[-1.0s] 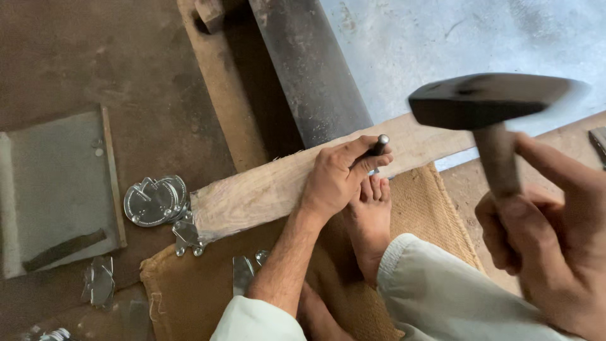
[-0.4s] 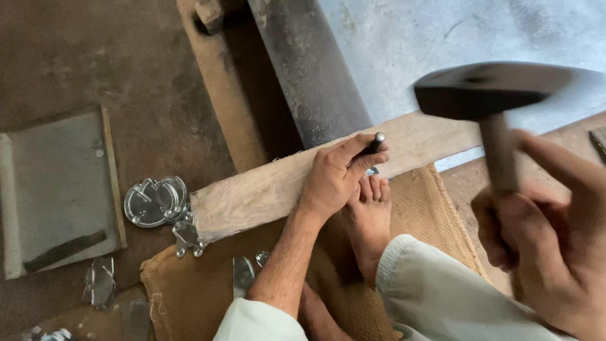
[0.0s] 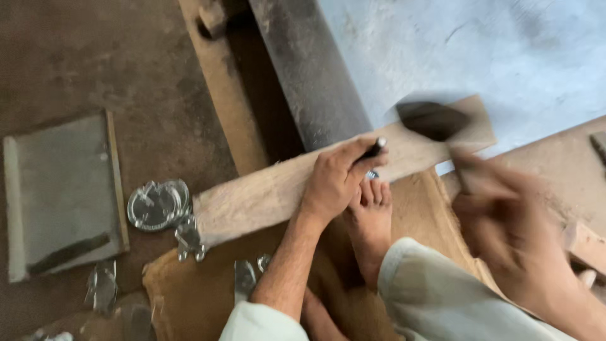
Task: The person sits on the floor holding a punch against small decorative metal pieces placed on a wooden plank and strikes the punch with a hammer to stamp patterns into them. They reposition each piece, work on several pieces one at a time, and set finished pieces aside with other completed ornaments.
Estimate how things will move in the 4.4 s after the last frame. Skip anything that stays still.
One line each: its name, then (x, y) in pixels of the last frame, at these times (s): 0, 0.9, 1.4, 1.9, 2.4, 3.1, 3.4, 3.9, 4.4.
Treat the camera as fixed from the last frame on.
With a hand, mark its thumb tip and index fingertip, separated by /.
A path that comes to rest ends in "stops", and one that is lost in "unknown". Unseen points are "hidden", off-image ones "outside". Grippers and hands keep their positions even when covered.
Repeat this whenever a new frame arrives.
hammer with wooden handle: (454, 152) (487, 141) (503, 129) (466, 139) (414, 149) (436, 143) (436, 156) (423, 175) (405, 148)
steel punch: (374, 151) (372, 148) (363, 142) (365, 143) (360, 144) (362, 140) (333, 125) (348, 141) (349, 141)
left hand: (377, 158)/(381, 142) (373, 157)/(378, 140) (365, 153)/(367, 138) (370, 154)/(372, 137) (366, 151)/(367, 137) (362, 150)/(366, 135) (349, 132)/(350, 126) (355, 149)/(352, 138) (358, 151)/(355, 136)
right hand: (475, 211)/(476, 153) (475, 202)/(477, 143) (363, 226)/(380, 177) (460, 205)/(448, 150) (462, 200)/(448, 151) (466, 202)/(462, 149) (461, 212)/(459, 159) (449, 221)/(441, 169) (441, 193)/(422, 144)

